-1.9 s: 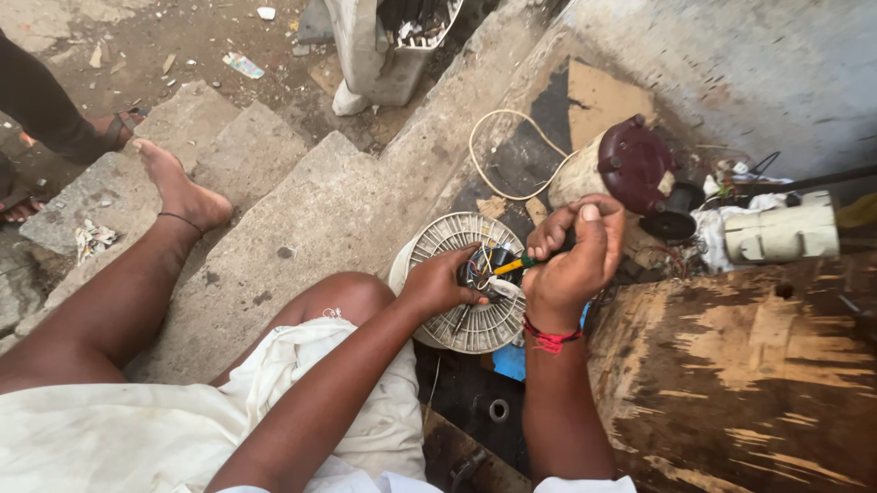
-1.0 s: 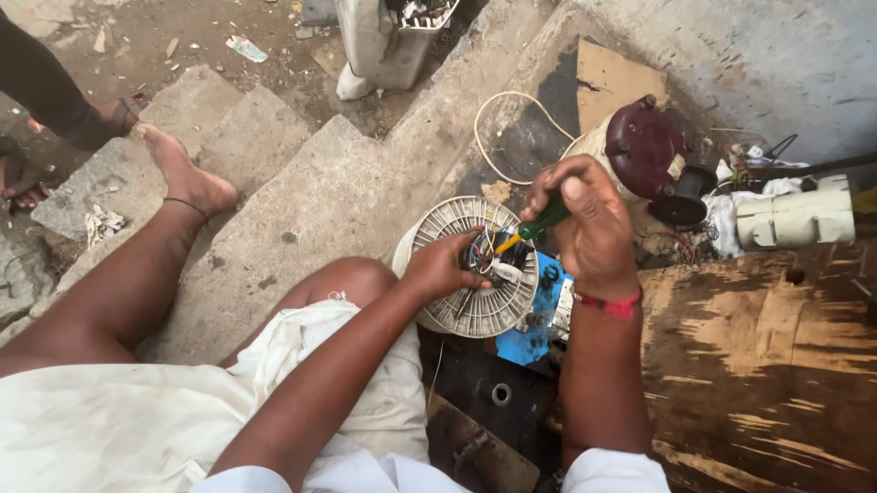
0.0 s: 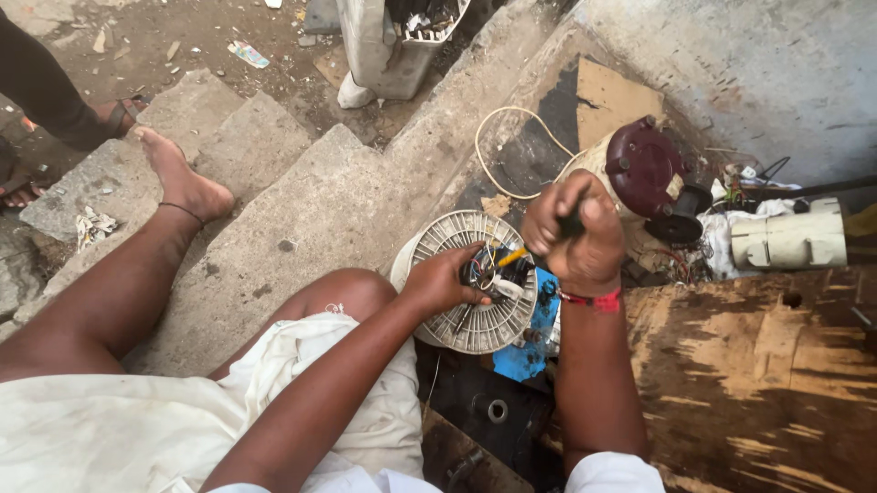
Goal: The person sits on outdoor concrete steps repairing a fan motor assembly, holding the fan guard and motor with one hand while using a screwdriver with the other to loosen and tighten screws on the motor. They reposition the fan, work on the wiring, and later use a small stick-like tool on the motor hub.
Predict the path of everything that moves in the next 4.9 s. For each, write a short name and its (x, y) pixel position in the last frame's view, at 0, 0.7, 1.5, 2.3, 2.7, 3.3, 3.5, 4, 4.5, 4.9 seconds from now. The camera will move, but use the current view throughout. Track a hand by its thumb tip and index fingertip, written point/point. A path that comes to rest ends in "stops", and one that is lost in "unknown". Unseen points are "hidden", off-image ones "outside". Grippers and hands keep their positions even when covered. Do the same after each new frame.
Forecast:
green and yellow screwdriver: (525, 251) (518, 264) (539, 267) (542, 254) (501, 273) (541, 260) (530, 265) (516, 255) (525, 256) (496, 268)
right hand: (592, 202)/(572, 209) (585, 220)/(560, 225) (609, 220)/(591, 226) (589, 212)/(574, 212) (555, 231)/(537, 235) (588, 232)/(580, 219) (588, 225)/(581, 217) (578, 204)/(557, 210) (588, 206)/(566, 219) (550, 223)/(524, 234)

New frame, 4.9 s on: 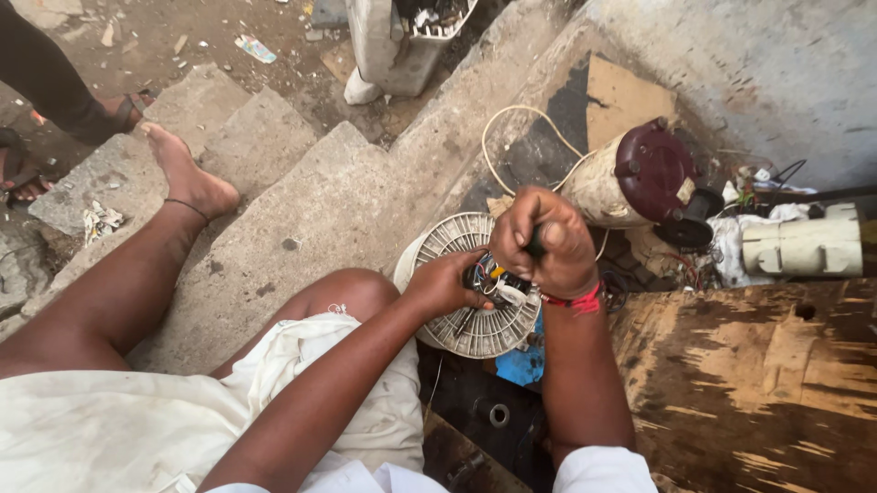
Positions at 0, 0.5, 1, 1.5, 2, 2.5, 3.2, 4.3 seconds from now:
green and yellow screwdriver: (502, 270) (537, 258) (513, 262) (543, 250) (550, 234) (545, 237) (542, 242) hidden
fan motor with round white guard: (474, 283) (473, 277) (476, 276) (479, 271) (480, 271) (480, 265) (481, 264) (473, 257)
left hand: (491, 313)/(487, 244) (491, 305)/(488, 235) (493, 304)/(491, 234) (494, 297)/(491, 226) (494, 294)/(485, 228) (479, 269)/(474, 245) (489, 259)/(486, 242) (474, 243)/(471, 238)
right hand: (558, 226)/(531, 236) (612, 209)/(580, 219) (566, 229)/(544, 223) (593, 207)/(587, 206) (608, 183)/(594, 193) (592, 190)/(586, 191) (597, 196)/(596, 196) (462, 354)/(461, 366)

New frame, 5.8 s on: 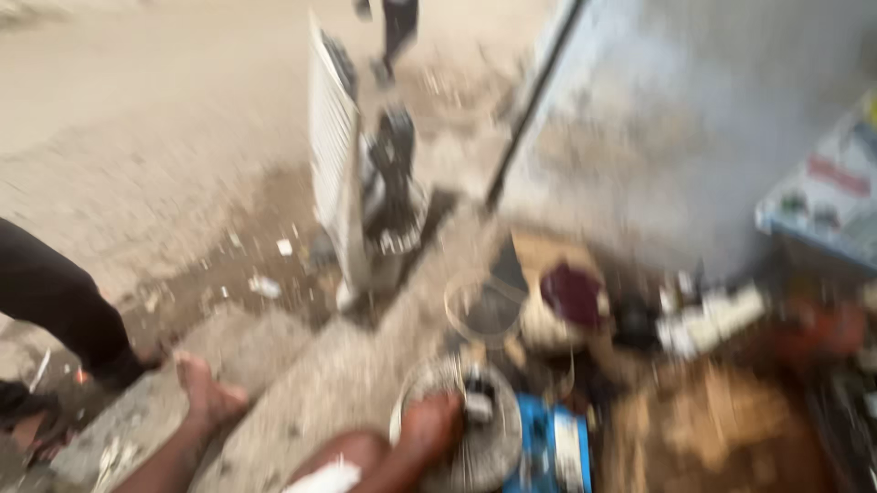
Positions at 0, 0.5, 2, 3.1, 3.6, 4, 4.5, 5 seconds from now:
left hand: (462, 409)/(456, 398) (451, 418)/(450, 410) (449, 421)/(447, 414) (445, 420)/(441, 413) (440, 425)/(437, 415) (440, 425)/(435, 414) (437, 425)/(434, 419) (439, 388)/(430, 383)
right hand: (466, 481)/(481, 468) outside outside outside outside outside outside outside

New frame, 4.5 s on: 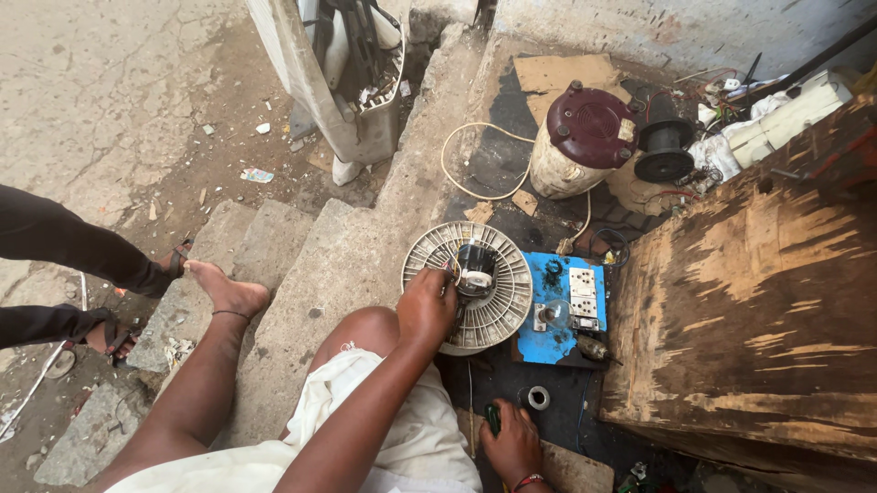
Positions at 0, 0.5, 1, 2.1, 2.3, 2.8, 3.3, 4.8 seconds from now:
green and yellow screwdriver: (493, 419) (492, 414) (502, 398) hidden hidden hidden (504, 446) (504, 446)
long thin metal screw: hidden hidden (342, 286) (324, 339) (320, 347) (387, 347) hidden (574, 405)
left hand: (450, 285)/(447, 279) (445, 250)/(435, 247) (318, 278)/(323, 276) (322, 350)/(322, 338) (327, 357)/(325, 345) (364, 374)/(357, 356) (318, 389)/(320, 376) (260, 437)/(262, 425)
right hand: (483, 419)/(494, 398) (478, 403)/(492, 374) (483, 387)/(498, 360) (374, 349)/(361, 335) (336, 358)/(320, 342) (398, 350)/(395, 340) (575, 327)/(577, 322) (580, 410)/(582, 406)

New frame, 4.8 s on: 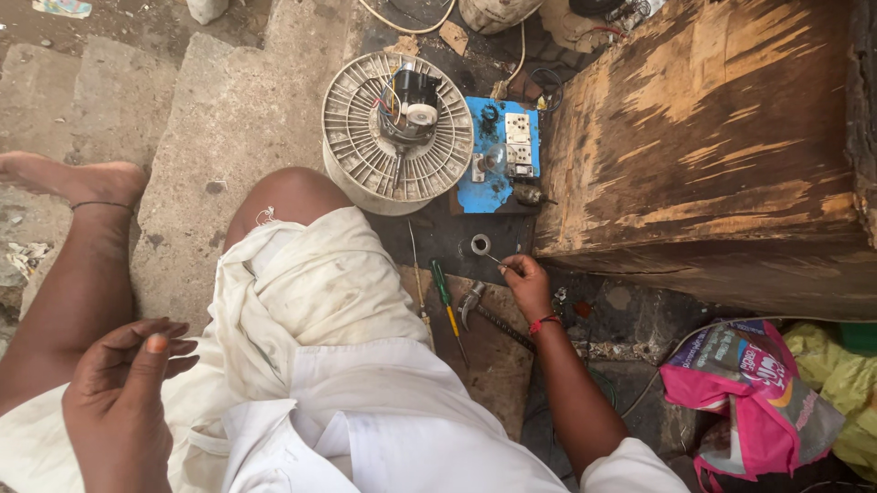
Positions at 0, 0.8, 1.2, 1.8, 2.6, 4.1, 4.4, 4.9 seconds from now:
fan motor with round white guard: (399, 127) (399, 127) (399, 127) (399, 127) (399, 127) (383, 136) stops
long cream-handled screwdriver: (418, 278) (418, 278) (418, 278) (418, 278) (443, 277) (603, 104) (571, 79) (526, 65)
long thin metal screw: (493, 259) (466, 263) hidden hidden hidden hidden hidden hidden
left hand: (158, 339)/(157, 327) (147, 344)/(147, 332) (152, 337)/(153, 326) (145, 335)/(148, 322) (345, 206)/(315, 167) (391, 163)/(348, 77) (387, 177)/(353, 111) (390, 181)/(364, 125)
right hand: (499, 263)/(501, 258) (474, 259)/(471, 254) (491, 267)/(489, 260) (427, 309)/(434, 301) (475, 298)/(472, 293) (617, 130)/(639, 119) (608, 66)/(618, 61) (635, 46)/(580, 36)

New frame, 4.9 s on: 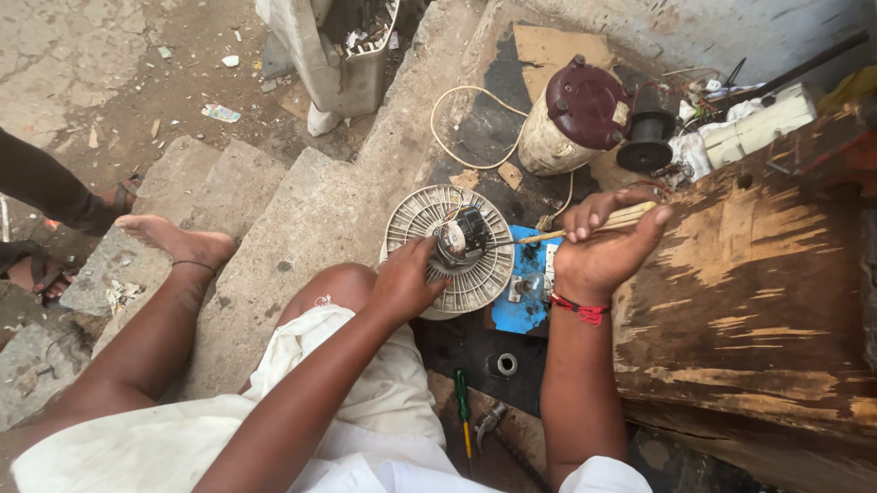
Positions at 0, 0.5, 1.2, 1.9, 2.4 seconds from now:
long cream-handled screwdriver: (573, 230) (570, 229) (568, 230) (548, 227) (540, 229)
left hand: (444, 284)/(431, 234) (445, 287)/(433, 239) (437, 281)/(434, 249) (427, 274)/(433, 265) (423, 275)/(430, 268)
right hand: (674, 214)/(626, 198) (664, 209)/(623, 200) (661, 212)/(623, 202) (614, 202)/(590, 202) (620, 198)/(591, 200)

